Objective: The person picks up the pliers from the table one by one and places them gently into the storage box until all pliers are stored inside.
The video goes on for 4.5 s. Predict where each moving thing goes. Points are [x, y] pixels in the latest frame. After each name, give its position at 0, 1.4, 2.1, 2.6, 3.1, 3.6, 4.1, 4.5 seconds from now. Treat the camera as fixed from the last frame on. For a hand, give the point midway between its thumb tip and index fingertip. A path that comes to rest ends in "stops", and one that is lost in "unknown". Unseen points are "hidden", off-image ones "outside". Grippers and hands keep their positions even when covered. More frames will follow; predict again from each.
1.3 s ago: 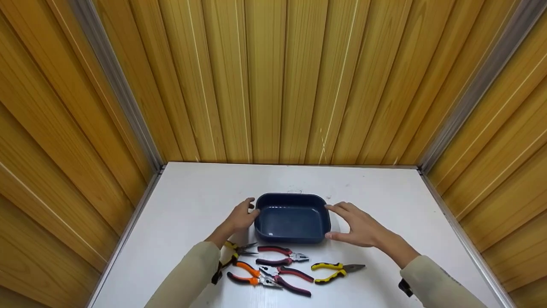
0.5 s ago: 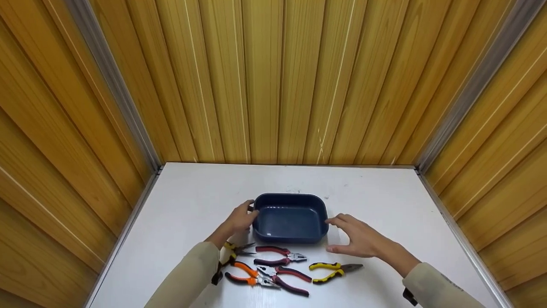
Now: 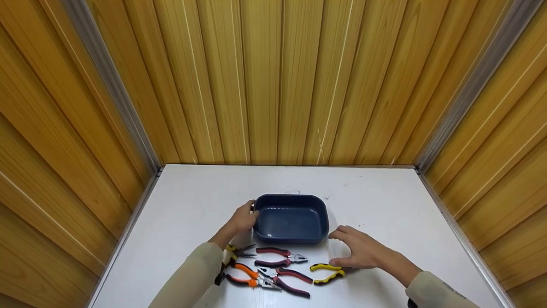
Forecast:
right hand: [333, 253] [337, 277] [337, 276] [338, 276] [339, 276] [339, 273] [339, 272] [336, 269]

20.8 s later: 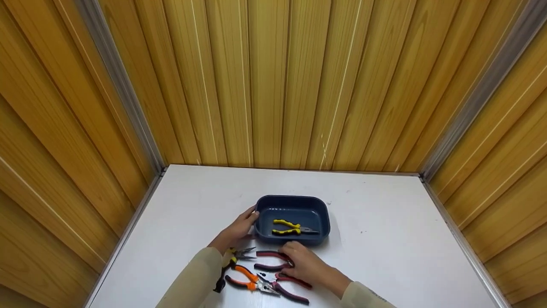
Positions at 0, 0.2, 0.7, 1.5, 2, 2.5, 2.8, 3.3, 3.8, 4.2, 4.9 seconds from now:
red and black combination pliers: [283, 261] [283, 260] [284, 262] [286, 262] [287, 261] [287, 259] [288, 255] [289, 249] [291, 242] [293, 236] [296, 229]
right hand: [283, 264] [283, 264] [284, 265] [288, 265] [289, 266] [289, 263] [290, 258] [292, 252] [293, 245] [295, 241] [297, 232]

